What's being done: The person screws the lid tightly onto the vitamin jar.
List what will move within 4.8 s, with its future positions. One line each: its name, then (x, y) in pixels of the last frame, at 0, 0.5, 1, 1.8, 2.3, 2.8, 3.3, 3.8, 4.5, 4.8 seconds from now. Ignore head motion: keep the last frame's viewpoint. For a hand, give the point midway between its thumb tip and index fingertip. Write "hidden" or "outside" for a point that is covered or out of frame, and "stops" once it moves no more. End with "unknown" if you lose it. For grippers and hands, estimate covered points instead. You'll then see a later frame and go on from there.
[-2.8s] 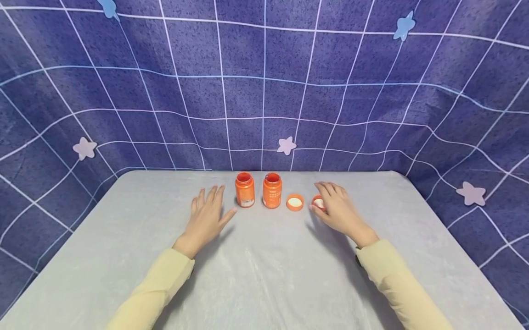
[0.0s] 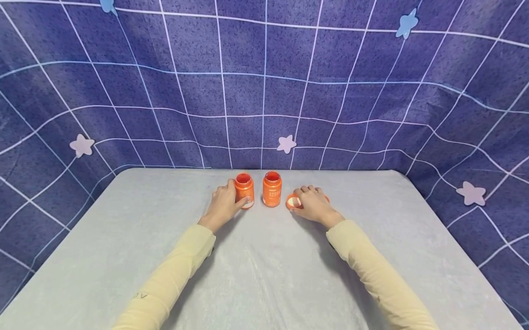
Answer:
orange vitamin jar: (244, 192) (245, 196) (248, 200) (254, 206) (261, 211) (265, 214) stops
orange jar lid: (293, 202) (294, 201) (293, 201) (291, 202) (288, 201) (286, 199) (286, 198) (285, 197) (277, 195) (274, 197)
left hand: (237, 192) (237, 196) (240, 201) (246, 208) (253, 213) (258, 215) stops
right hand: (287, 202) (287, 201) (287, 201) (286, 202) (282, 201) (280, 200) (279, 198) (279, 197) (273, 196) (269, 197)

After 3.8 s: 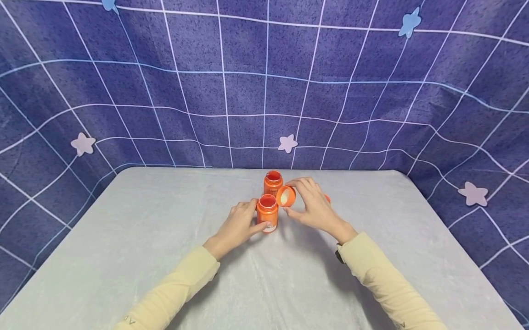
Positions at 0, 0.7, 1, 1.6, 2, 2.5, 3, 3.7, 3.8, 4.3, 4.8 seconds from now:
orange jar lid: (286, 197) (278, 194) (275, 196) (271, 198) stops
right hand: (280, 197) (274, 195) (270, 196) (263, 200) (262, 203) (261, 203) (261, 202) (262, 201) (262, 202) (262, 201) (265, 198)

